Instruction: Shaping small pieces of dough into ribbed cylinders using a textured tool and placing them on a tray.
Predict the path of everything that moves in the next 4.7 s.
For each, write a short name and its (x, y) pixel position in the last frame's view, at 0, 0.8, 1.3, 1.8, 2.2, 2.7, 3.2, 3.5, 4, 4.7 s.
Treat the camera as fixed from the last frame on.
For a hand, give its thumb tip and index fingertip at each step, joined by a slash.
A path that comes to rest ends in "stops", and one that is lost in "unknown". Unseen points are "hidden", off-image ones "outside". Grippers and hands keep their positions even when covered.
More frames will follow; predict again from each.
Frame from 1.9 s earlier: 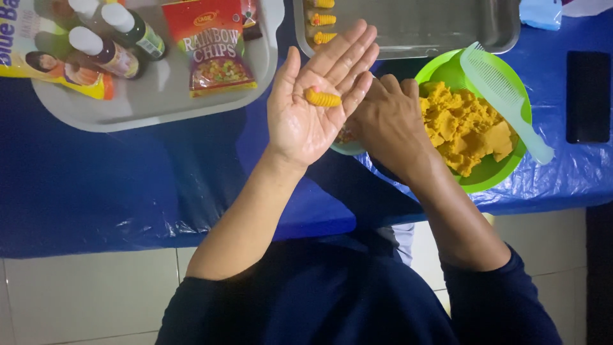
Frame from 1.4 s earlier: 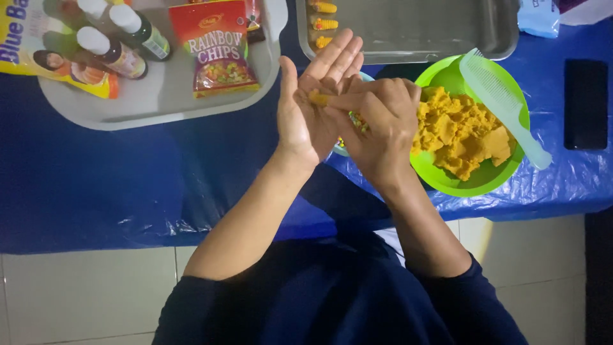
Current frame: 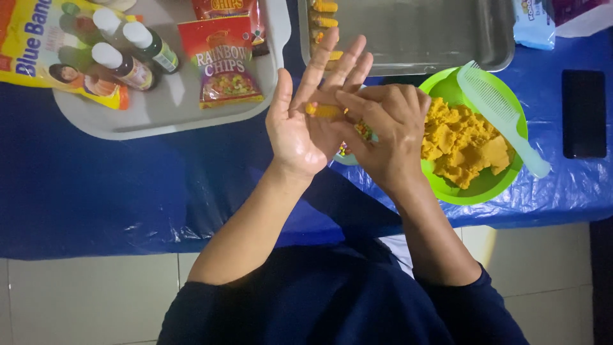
ribbed orange dough piece: (325, 111) (362, 89) outside outside outside stops
left hand: (283, 69)/(333, 34) (316, 86)/(351, 54) (387, 159)/(399, 177) (376, 145)/(402, 165) (374, 141)/(401, 162) (375, 138)/(398, 164) stops
right hand: (331, 114)/(336, 93) (363, 97)/(364, 87) outside outside outside outside (343, 38)/(341, 35) (332, 59)/(336, 43) (332, 59)/(336, 49) (327, 42)/(339, 35)

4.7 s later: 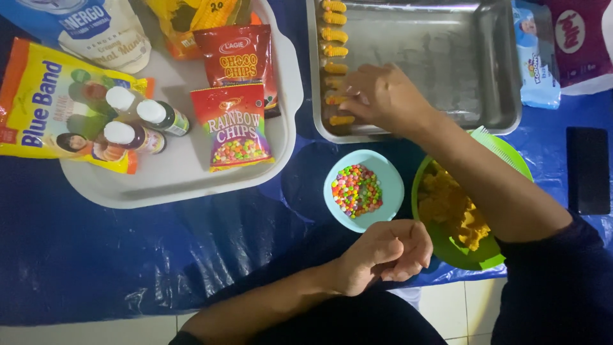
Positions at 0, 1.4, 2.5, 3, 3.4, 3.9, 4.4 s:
right hand: (340, 104)/(351, 98) (339, 95)/(343, 89) (339, 63)/(353, 68) (332, 50)/(335, 46) (338, 44)/(338, 40) (334, 37)/(339, 35) (341, 20)/(342, 12)

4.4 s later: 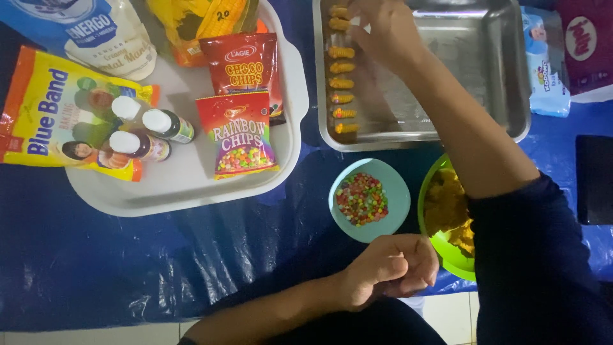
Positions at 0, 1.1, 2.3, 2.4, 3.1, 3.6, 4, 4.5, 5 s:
right hand: (350, 26)/(352, 18) (347, 21)/(353, 9) (363, 39)/(357, 45) (369, 66)/(358, 74) (371, 97)/(355, 92) (375, 74)/(364, 66) (377, 61)/(355, 49) (369, 39)/(351, 25) (344, 69)/(348, 70)

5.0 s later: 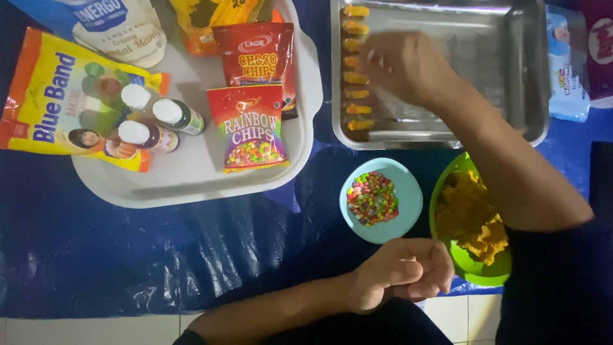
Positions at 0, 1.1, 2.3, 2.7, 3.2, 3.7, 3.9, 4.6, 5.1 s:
right hand: (360, 63)/(364, 65) (369, 115)/(372, 105) (360, 96)/(368, 88) (358, 99)/(367, 86) (359, 82)/(363, 75) (367, 60)/(370, 49) (361, 62)/(364, 55) (360, 49)/(362, 34) (367, 31)/(366, 22)

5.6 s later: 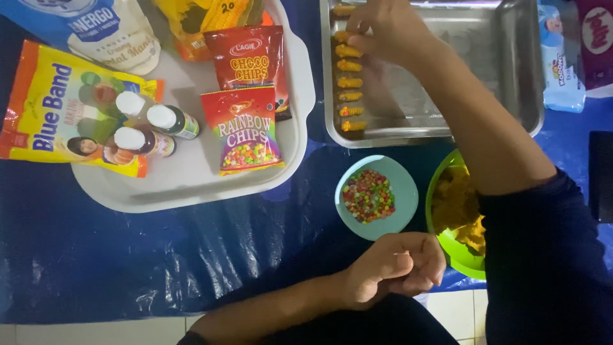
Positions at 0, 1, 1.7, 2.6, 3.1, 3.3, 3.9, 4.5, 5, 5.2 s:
smooth orange dough piece: hidden hidden hidden hidden (495, 222) (484, 203) hidden hidden hidden hidden
left hand: (409, 260)/(433, 279) (406, 254)/(429, 271) (404, 236)/(423, 249) (432, 252)/(441, 247) (514, 193)/(543, 180) (504, 167)/(522, 158) (516, 177)/(566, 162) (538, 161)/(591, 191) (514, 165)/(571, 151) (530, 165)/(588, 176)

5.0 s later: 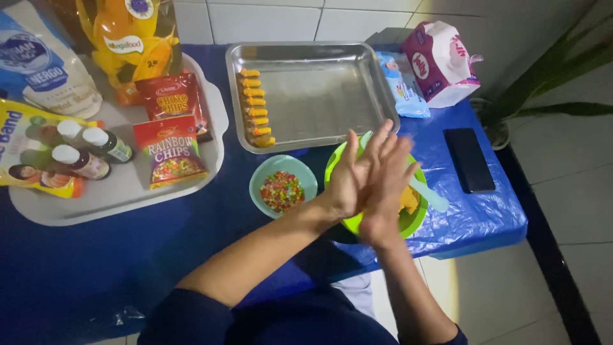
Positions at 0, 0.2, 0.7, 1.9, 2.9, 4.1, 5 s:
smooth orange dough piece: hidden hidden hidden (366, 179) hidden (374, 165) (344, 157)
left hand: (350, 129)/(391, 120) (366, 130)/(412, 137) (366, 150)/(415, 160) (338, 137)/(393, 140) (353, 132)/(385, 132) (365, 139)/(394, 141) (352, 133)/(364, 119)
right hand: (368, 228)/(401, 144) (377, 208)/(410, 132) (379, 200)/(421, 135) (382, 136)/(384, 98) (379, 124)/(381, 90) (422, 122)/(433, 74) (403, 156)/(406, 142)

